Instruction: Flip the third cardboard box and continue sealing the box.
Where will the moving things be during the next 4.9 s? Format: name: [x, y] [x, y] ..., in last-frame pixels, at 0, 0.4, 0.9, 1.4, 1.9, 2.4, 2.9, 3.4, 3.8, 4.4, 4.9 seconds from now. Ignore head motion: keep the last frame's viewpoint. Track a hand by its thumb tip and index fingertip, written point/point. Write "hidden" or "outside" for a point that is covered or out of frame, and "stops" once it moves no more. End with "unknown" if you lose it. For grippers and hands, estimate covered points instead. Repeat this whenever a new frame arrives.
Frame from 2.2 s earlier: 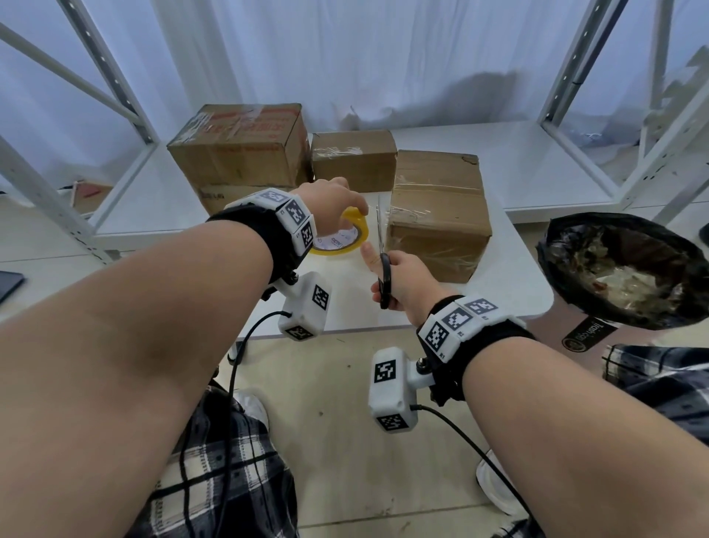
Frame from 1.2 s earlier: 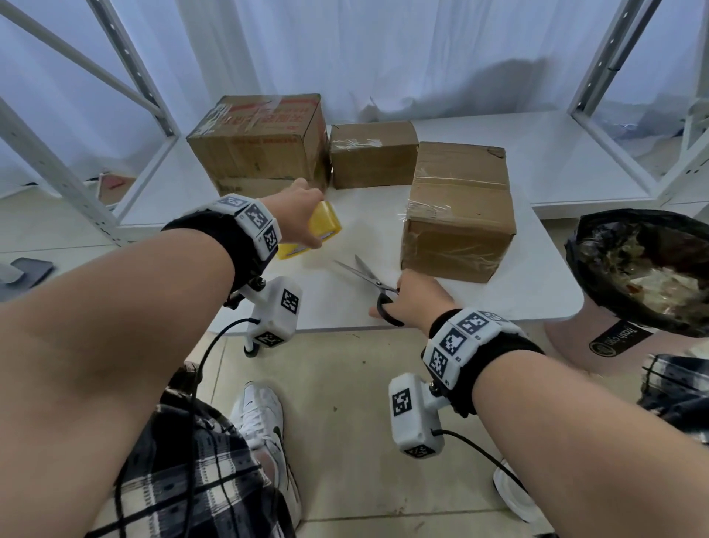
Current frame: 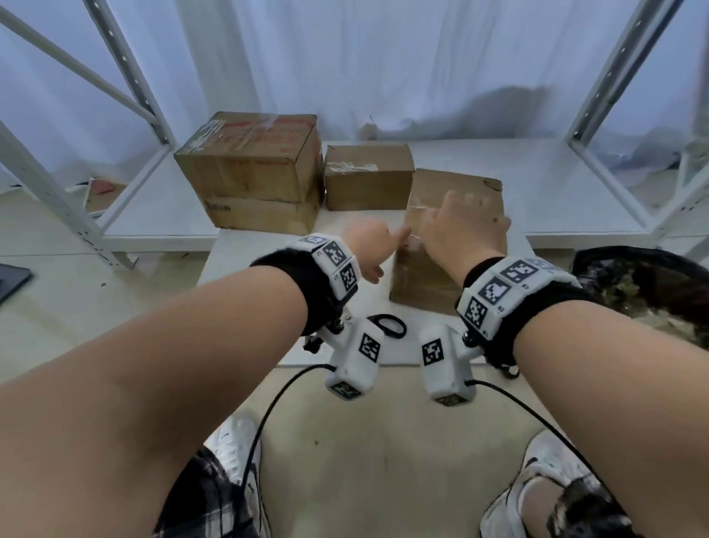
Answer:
medium taped brown cardboard box: [448, 237] [427, 232] [430, 232] [403, 244] [443, 243] [447, 252] [441, 258] [436, 249] [436, 252] [447, 246] [455, 256]
yellow packing tape roll: [274, 305] [279, 311] [286, 319] stops
left hand: [403, 229]/[388, 250] [372, 206]/[357, 222] [387, 218]/[367, 214] [376, 216]/[347, 202] [402, 236]/[386, 206] [425, 281]/[444, 260] [401, 284]/[407, 268] [386, 254]/[389, 254] [391, 255]/[396, 254] [407, 241]/[393, 243] [340, 236]/[329, 242]
right hand: [428, 218]/[444, 209] [475, 220]/[468, 234] [473, 213]/[485, 204] [445, 271]/[436, 255] [437, 294]/[442, 281] [463, 288]/[449, 236] [427, 291]/[439, 238] [415, 284]/[445, 242] [409, 273]/[444, 233] [418, 263]/[454, 229] [397, 242]/[414, 247]

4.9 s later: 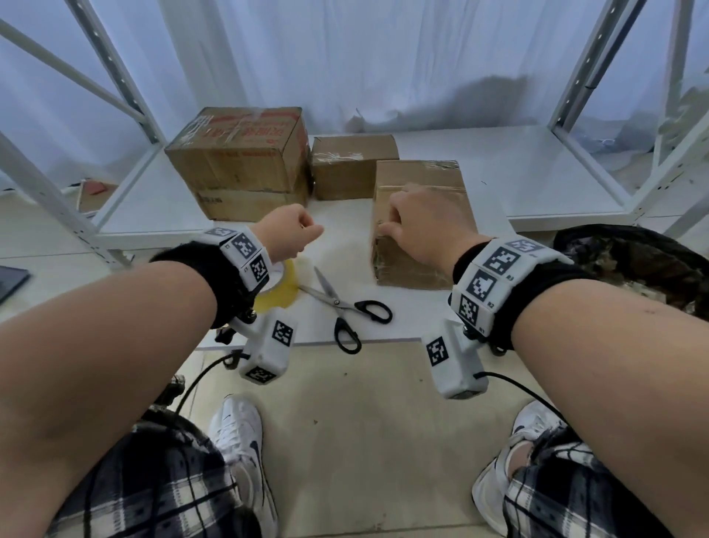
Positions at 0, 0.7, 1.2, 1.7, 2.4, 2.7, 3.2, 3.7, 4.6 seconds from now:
yellow packing tape roll: [271, 285] [261, 263] [317, 193] [329, 203] [345, 231] [331, 219] [328, 230] [337, 231] [344, 243]
left hand: [326, 220]/[317, 227] [274, 250]/[260, 254] [313, 134]/[291, 174] [338, 143]/[319, 184] [359, 190]/[344, 209] [352, 188]/[341, 206] [365, 189]/[328, 208] [375, 198]/[340, 206] [373, 210]/[347, 223]
right hand: [379, 223]/[396, 226] [346, 220]/[334, 208] [366, 156]/[344, 205] [357, 172]/[360, 181] [378, 195]/[375, 200] [381, 182]/[375, 192] [396, 193]/[405, 201] [398, 207]/[415, 210] [376, 211]/[379, 187]

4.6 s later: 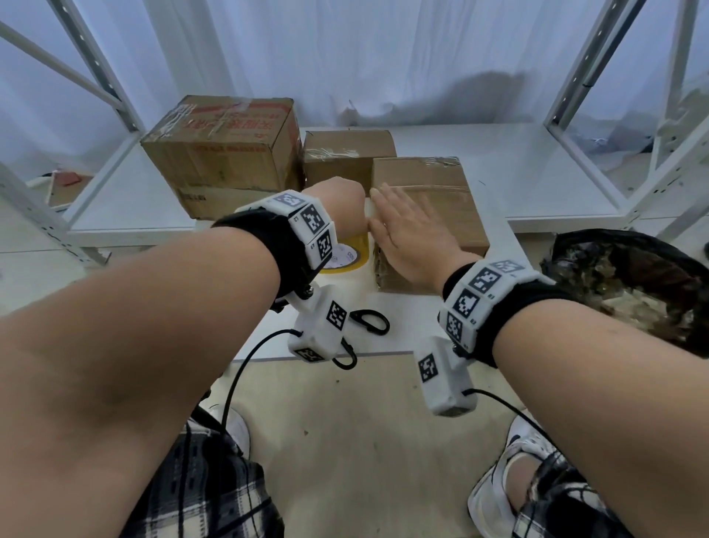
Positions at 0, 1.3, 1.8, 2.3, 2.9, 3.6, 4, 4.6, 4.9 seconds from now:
yellow packing tape roll: [340, 251] [324, 256] [318, 267] [335, 272] [333, 262] [342, 280] [339, 278] [346, 280] [339, 275]
black-handled scissors: [350, 322] [350, 322] [350, 322] [350, 322] [338, 326] [436, 345] [408, 321] [403, 299] [395, 294]
left hand: [371, 214]/[344, 228] [359, 230]/[342, 235] [346, 281]/[349, 231] [356, 267]/[361, 226] [351, 256]/[358, 214] [360, 264]/[373, 242] [355, 259]/[369, 235] stops
right hand: [375, 216]/[379, 189] [375, 229]/[397, 194] [379, 220]/[398, 194] [391, 268]/[404, 280] [346, 346]/[361, 316] [404, 343]/[434, 369] [384, 303]/[397, 330] [376, 289]/[387, 309] [372, 277]/[383, 306]

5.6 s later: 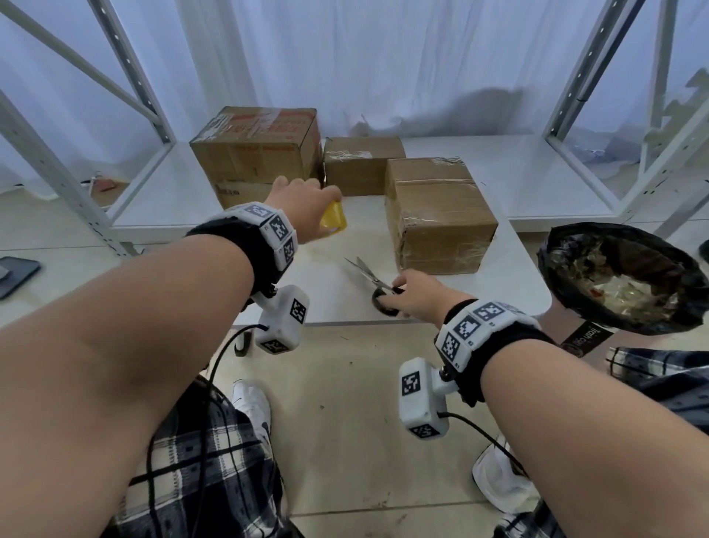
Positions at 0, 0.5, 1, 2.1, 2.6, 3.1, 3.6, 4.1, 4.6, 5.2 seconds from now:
medium taped brown cardboard box: [440, 214] [440, 214] [440, 214] [463, 174] stops
yellow packing tape roll: [326, 219] [339, 215] [354, 224] [372, 223] stops
black-handled scissors: [380, 286] [362, 284] [362, 284] [362, 284] [362, 284] [352, 276] [397, 254] [408, 253] stops
small crumpled scrap of tape: hidden hidden hidden hidden hidden [307, 249] [307, 235] [308, 219] [308, 201] [413, 167]
left hand: [339, 230]/[342, 200] [343, 238]/[351, 190] [363, 255]/[375, 215] [425, 183]/[433, 161] [398, 176]/[400, 167] [304, 268]/[295, 238] [305, 245]/[303, 245] [282, 249]/[286, 248] [295, 197]/[299, 192] [386, 143]/[389, 141]
right hand: [375, 295]/[393, 298] [400, 209]/[402, 207] [396, 214]/[412, 191] [499, 193]/[489, 159] [433, 188]/[430, 162] [342, 282]/[338, 271] [394, 267]/[386, 266] [348, 259]/[337, 255] [330, 213]/[330, 211] [388, 158]/[382, 139]

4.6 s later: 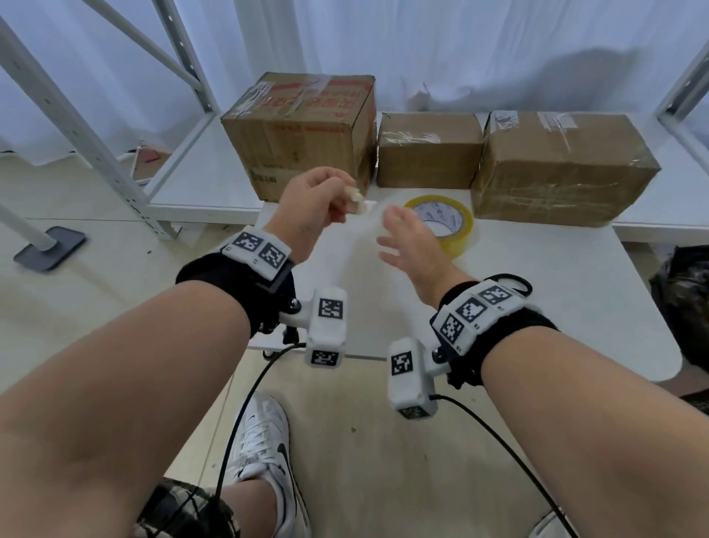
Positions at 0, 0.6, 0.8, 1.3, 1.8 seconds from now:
small crumpled scrap of tape: [358, 202] [513, 167] [585, 151] outside hidden
left hand: [341, 195]/[347, 190] [478, 131]/[481, 127] [565, 172]/[555, 166] outside/[704, 253] outside
right hand: [383, 217]/[383, 212] [479, 153]/[473, 124] [577, 156]/[590, 157] outside outside

